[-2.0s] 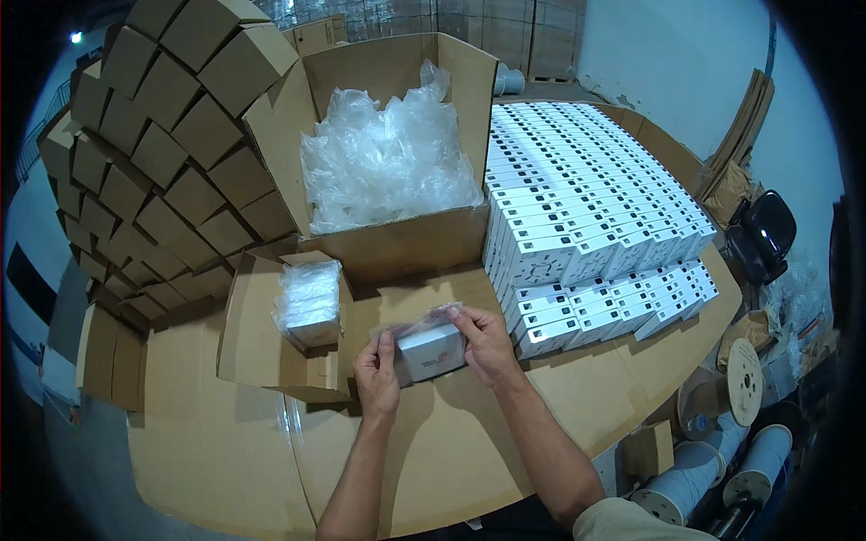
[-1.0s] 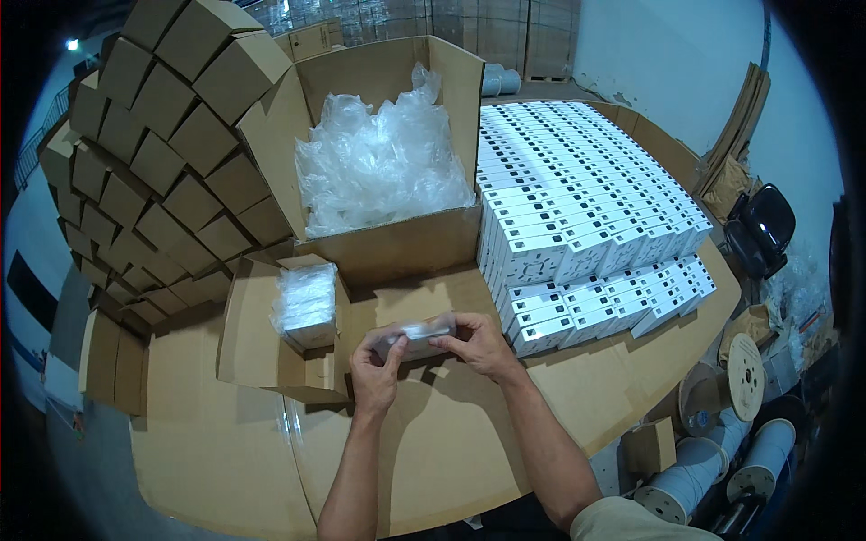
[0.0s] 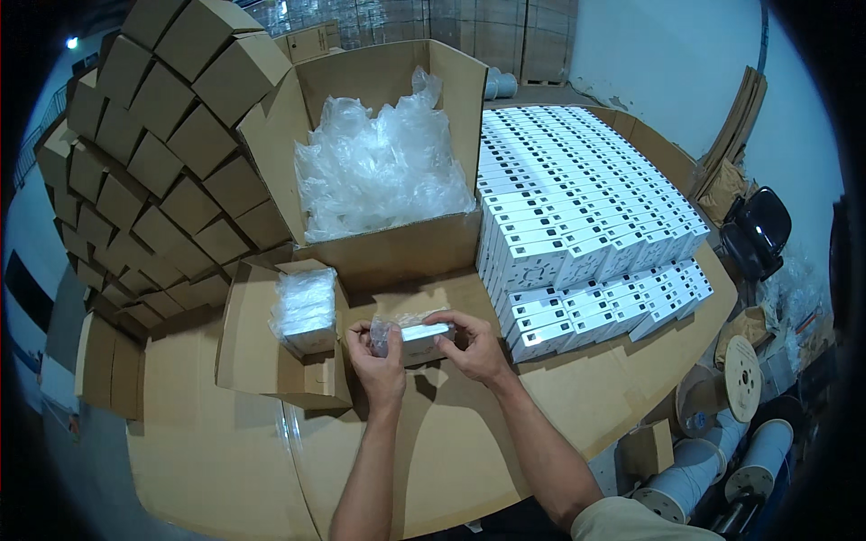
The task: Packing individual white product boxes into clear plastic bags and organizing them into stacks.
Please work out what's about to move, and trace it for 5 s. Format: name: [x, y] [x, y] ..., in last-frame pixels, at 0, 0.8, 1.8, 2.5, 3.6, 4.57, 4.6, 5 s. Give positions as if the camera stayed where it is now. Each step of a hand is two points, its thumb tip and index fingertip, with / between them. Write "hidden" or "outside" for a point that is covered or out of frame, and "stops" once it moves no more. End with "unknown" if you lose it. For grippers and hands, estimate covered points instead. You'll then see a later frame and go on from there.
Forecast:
white product box in clear plastic bag: [421, 342] [417, 342] [309, 324] [306, 346] stops
white product box: [543, 344] [543, 344] [543, 344] [543, 344] [543, 344] [501, 379] [494, 378] [427, 342]
left hand: [393, 327]/[382, 325] [417, 338]/[408, 323] [440, 471]/[400, 435] unknown
right hand: [438, 341]/[427, 324] [441, 341]/[434, 320] [339, 320]/[332, 300] [327, 336]/[316, 327] [535, 360]/[534, 327] [518, 387]/[510, 363] [511, 384]/[503, 360] [447, 346]/[435, 327]

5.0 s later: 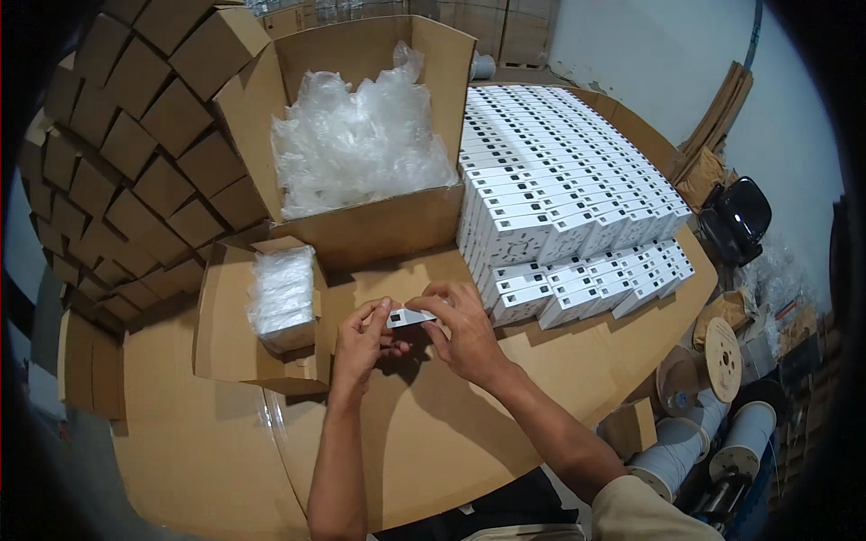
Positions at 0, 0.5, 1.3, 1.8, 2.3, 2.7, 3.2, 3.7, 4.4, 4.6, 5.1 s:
white product box: [411, 319] [393, 278] [396, 287] stops
clear plastic bag: hidden hidden hidden hidden hidden [382, 54] [368, 67] [405, 320] [403, 339] [409, 342] [396, 313]
left hand: [386, 302]/[398, 307] [381, 301]/[364, 277] [381, 312]/[369, 290] [394, 255]/[392, 245] [395, 94]/[390, 69] [367, 51]/[363, 47] [351, 79]/[332, 71] [399, 338]/[380, 324] [390, 340]/[380, 326] [388, 358]/[381, 336] [393, 341]/[391, 330]
right hand: [431, 323]/[419, 303] [419, 293]/[425, 275] [426, 302]/[431, 272] [438, 303]/[434, 273] [435, 306]/[433, 280] [433, 302]/[432, 278] [436, 303]/[434, 282] [441, 316]/[430, 307] [428, 328]/[428, 321] [436, 305]/[433, 308] [421, 314]/[428, 296]

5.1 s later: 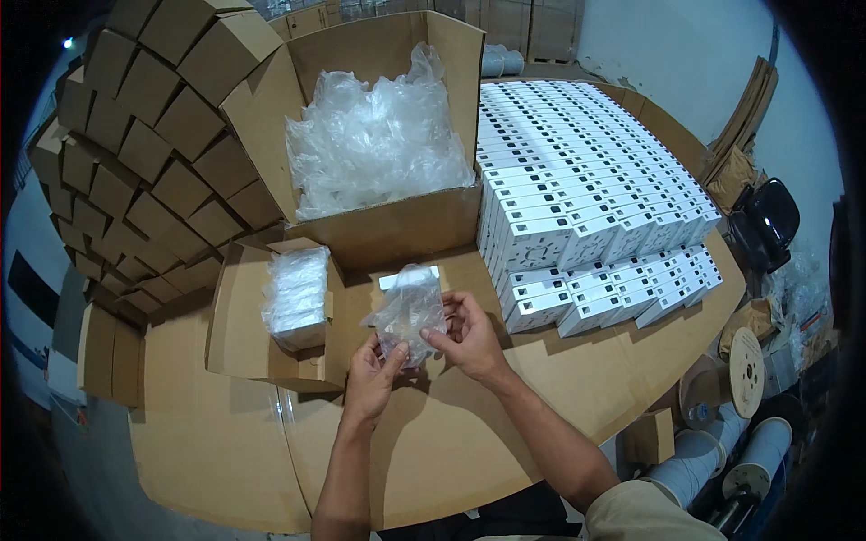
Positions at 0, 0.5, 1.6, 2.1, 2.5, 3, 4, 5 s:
clear plastic bag: [410, 315] [406, 342] [421, 364] [415, 359] [412, 341] [398, 348] [438, 326] [424, 354]
left hand: [406, 344]/[405, 332] [365, 326]/[376, 333] [428, 350]/[404, 346] [398, 333]/[397, 339] [367, 330]/[377, 339] [352, 331]/[359, 330] [419, 360]/[415, 352] [375, 329]/[385, 340]
right hand: [434, 317]/[443, 299] [435, 353]/[434, 336] [434, 338]/[440, 330] [438, 328]/[449, 336] [434, 322]/[447, 307] [440, 361]/[440, 353] [477, 292]/[474, 305] [463, 293]/[454, 296]

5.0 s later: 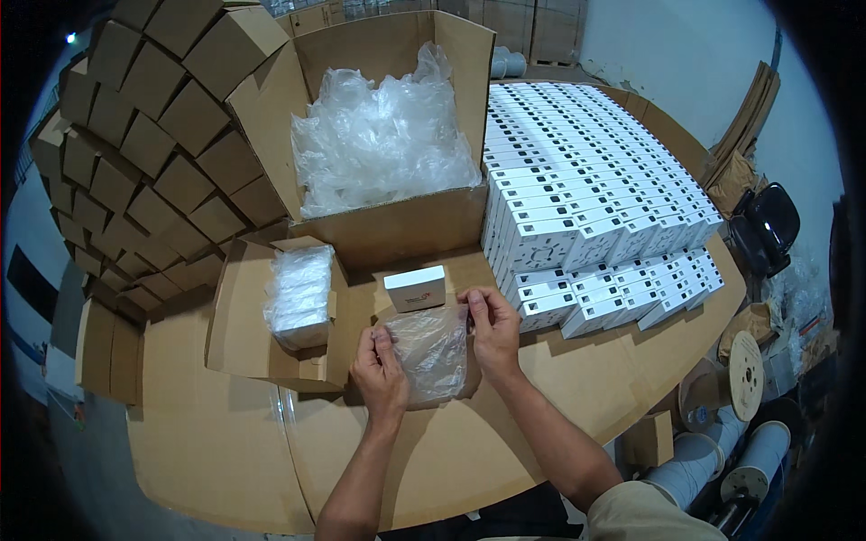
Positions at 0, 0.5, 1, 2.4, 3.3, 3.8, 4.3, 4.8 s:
white product box: [415, 289] [415, 289] [415, 289] [414, 287] [424, 262] [422, 282] [421, 307] [418, 328]
left hand: [379, 329]/[389, 340] [413, 336]/[401, 339] [431, 348]/[400, 330] [435, 358]/[410, 334] [431, 362]/[411, 339] [427, 356]/[409, 337] [425, 351]/[407, 332] [421, 337]/[410, 329]
right hand: [468, 294]/[459, 296] [443, 327]/[444, 319] [440, 343]/[439, 336] [443, 297]/[437, 264] [454, 277]/[467, 260] [455, 284]/[466, 267] [447, 294]/[453, 279] [436, 306]/[438, 291]

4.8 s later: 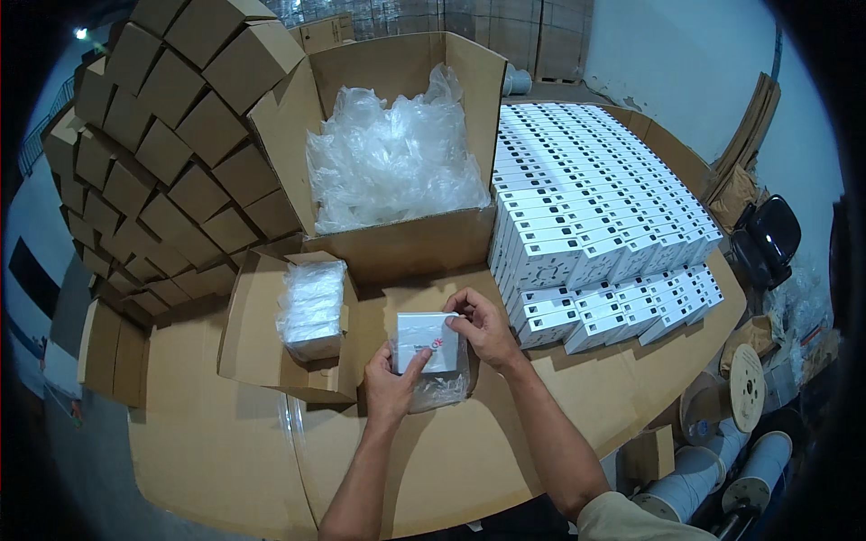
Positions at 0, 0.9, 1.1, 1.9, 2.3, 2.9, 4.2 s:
white product box: [426, 342] [426, 349] [423, 343] [427, 344] [427, 346] [432, 349] [324, 317]
clear plastic bag: [430, 367] [425, 346] [421, 337] [426, 342] [426, 342] [430, 348] [312, 317]
left hand: [429, 351]/[419, 343] [386, 331]/[391, 309] [383, 329]/[385, 305] [407, 331]/[409, 330] [398, 331]/[390, 340] [411, 343]/[415, 330] [451, 465]/[414, 428]
right hand: [444, 321]/[446, 307] [457, 309]/[457, 305] [458, 308]/[459, 304] [443, 330]/[439, 324] [444, 321]/[445, 317] [441, 351]/[431, 332] [365, 321]/[360, 303]

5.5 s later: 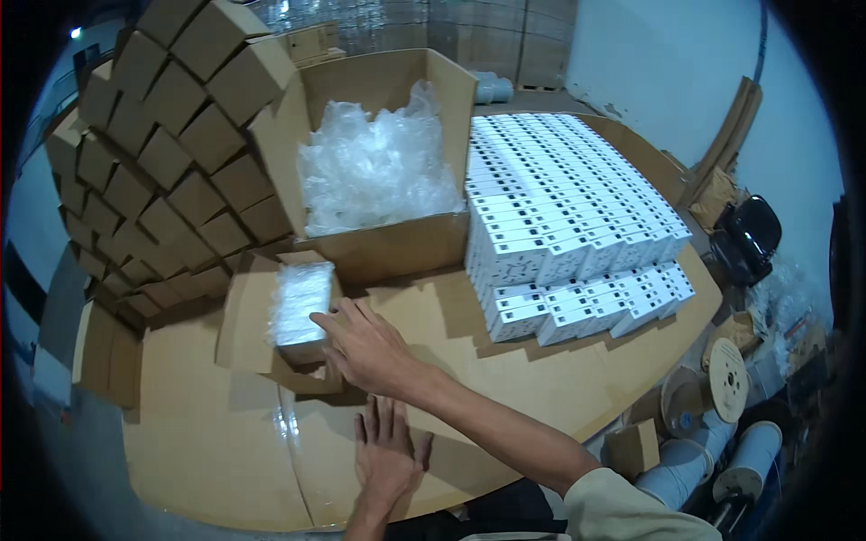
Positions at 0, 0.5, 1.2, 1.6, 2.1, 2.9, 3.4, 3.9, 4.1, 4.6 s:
white product box: [567, 330] [567, 330] [563, 345] [520, 365] [424, 301] [413, 307] stops
left hand: [432, 439]/[400, 402] [421, 348]/[402, 313] [414, 338]/[401, 307] [455, 360]/[460, 346] [403, 311]/[405, 303] [395, 328]/[387, 306] [390, 332]/[374, 301] [341, 154]/[325, 155] [330, 152]/[314, 153] [329, 146]/[313, 138]
right hand: [338, 347]/[331, 325] [538, 353]/[540, 317] [574, 363]/[572, 349] [536, 379]/[529, 353] [438, 327]/[440, 304] [440, 318]/[445, 295] [458, 323]/[451, 290] [458, 323]/[452, 295] stops

